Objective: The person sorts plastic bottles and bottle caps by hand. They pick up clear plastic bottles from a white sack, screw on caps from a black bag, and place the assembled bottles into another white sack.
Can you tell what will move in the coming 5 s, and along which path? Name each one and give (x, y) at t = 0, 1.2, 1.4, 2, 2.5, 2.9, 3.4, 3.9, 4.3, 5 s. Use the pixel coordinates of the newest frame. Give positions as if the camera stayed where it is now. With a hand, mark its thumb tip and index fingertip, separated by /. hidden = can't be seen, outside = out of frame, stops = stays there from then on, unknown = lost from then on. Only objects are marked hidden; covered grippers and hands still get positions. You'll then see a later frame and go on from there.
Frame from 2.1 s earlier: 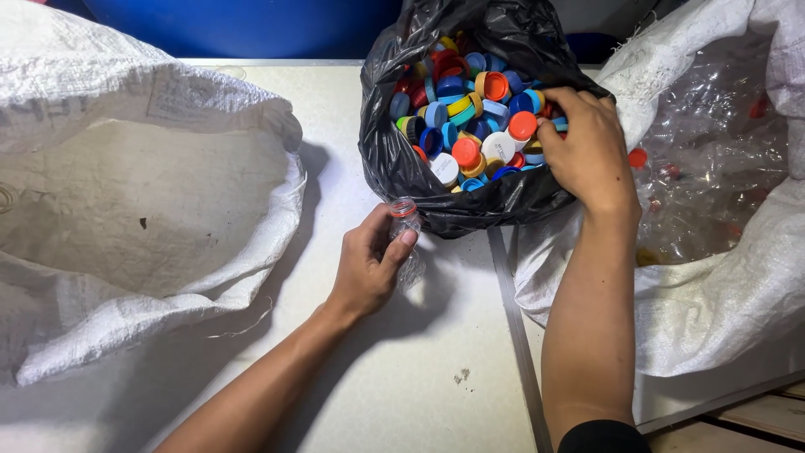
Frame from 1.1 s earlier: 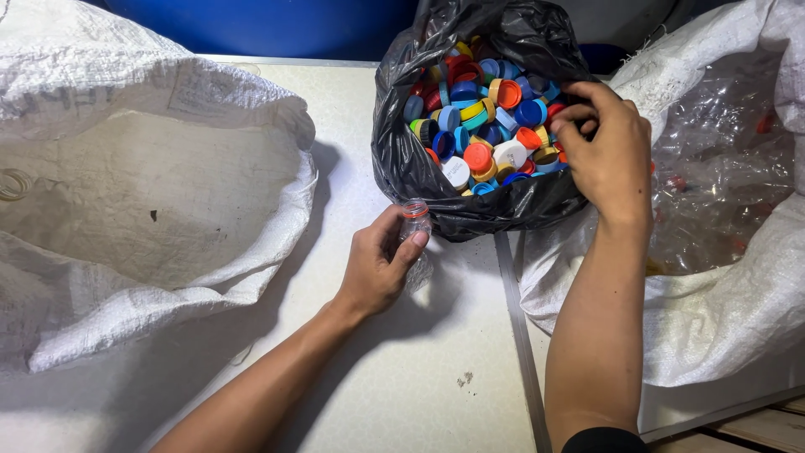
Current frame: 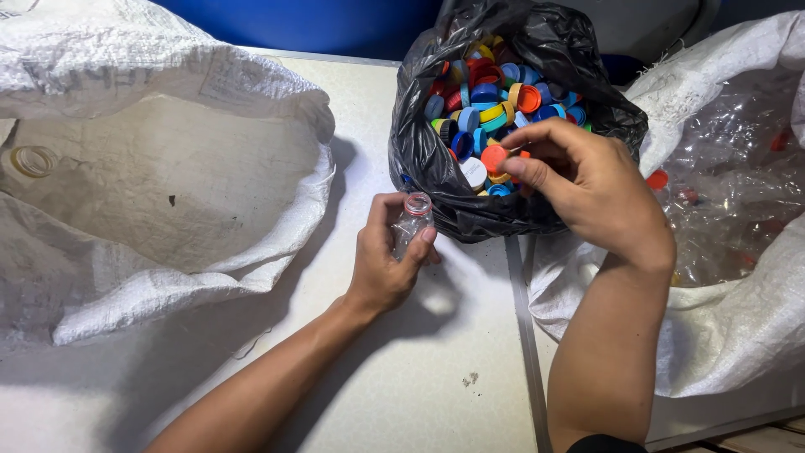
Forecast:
small clear plastic bottle: (413, 225) (422, 232) stops
red bottle cap: hidden hidden hidden (576, 149) (576, 149) (573, 150) (574, 135) (547, 138) (540, 141) hidden
left hand: (433, 230)/(420, 204) (440, 240)/(429, 228) (439, 241)/(429, 228) stops
right hand: (510, 165)/(509, 138) (580, 176)/(584, 153) (559, 186)/(571, 149) (592, 152)/(587, 135) (573, 177)/(586, 141) (575, 167)/(583, 137) (576, 145)/(583, 111) (532, 153)/(535, 125) (530, 149)/(528, 124) (501, 157)/(500, 135)

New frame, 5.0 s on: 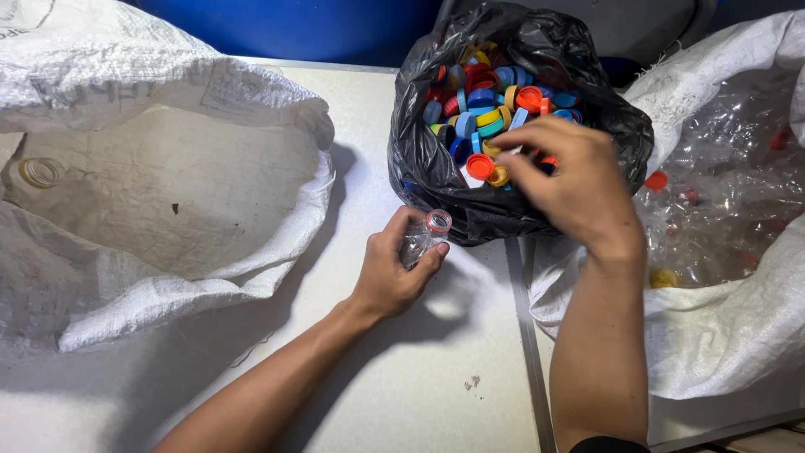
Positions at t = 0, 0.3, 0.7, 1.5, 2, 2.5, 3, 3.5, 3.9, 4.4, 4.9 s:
left hand: (445, 247)/(433, 233) (445, 247)/(433, 232) (444, 248)/(432, 234) (434, 239)/(425, 218) (434, 238)/(422, 216) (433, 238)/(424, 217) stops
right hand: (500, 160)/(499, 137) (496, 157)/(494, 136) (534, 137)/(541, 100) (511, 141)/(514, 122) (455, 197)/(459, 168) (481, 176)/(504, 154) (505, 156)/(503, 145) (499, 151)/(503, 136) (474, 163)/(480, 158) (501, 150)/(506, 143) (567, 113)/(554, 121)

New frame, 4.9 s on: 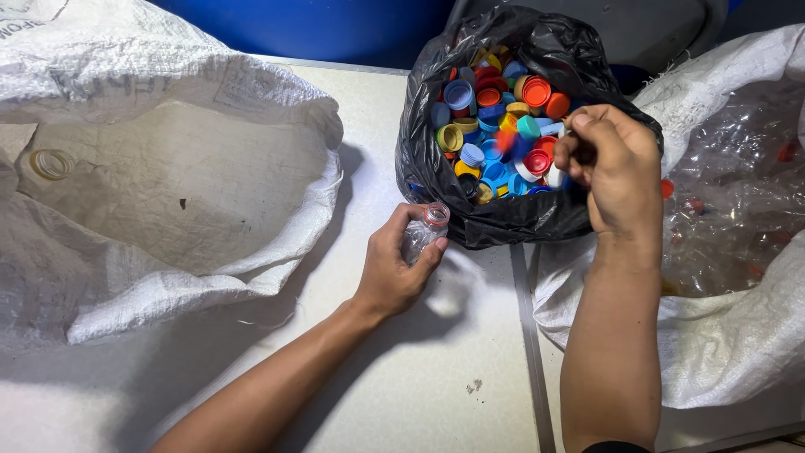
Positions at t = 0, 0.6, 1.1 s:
right hand: (579, 117)/(566, 125) (465, 175)/(457, 150) (504, 162)/(507, 148)

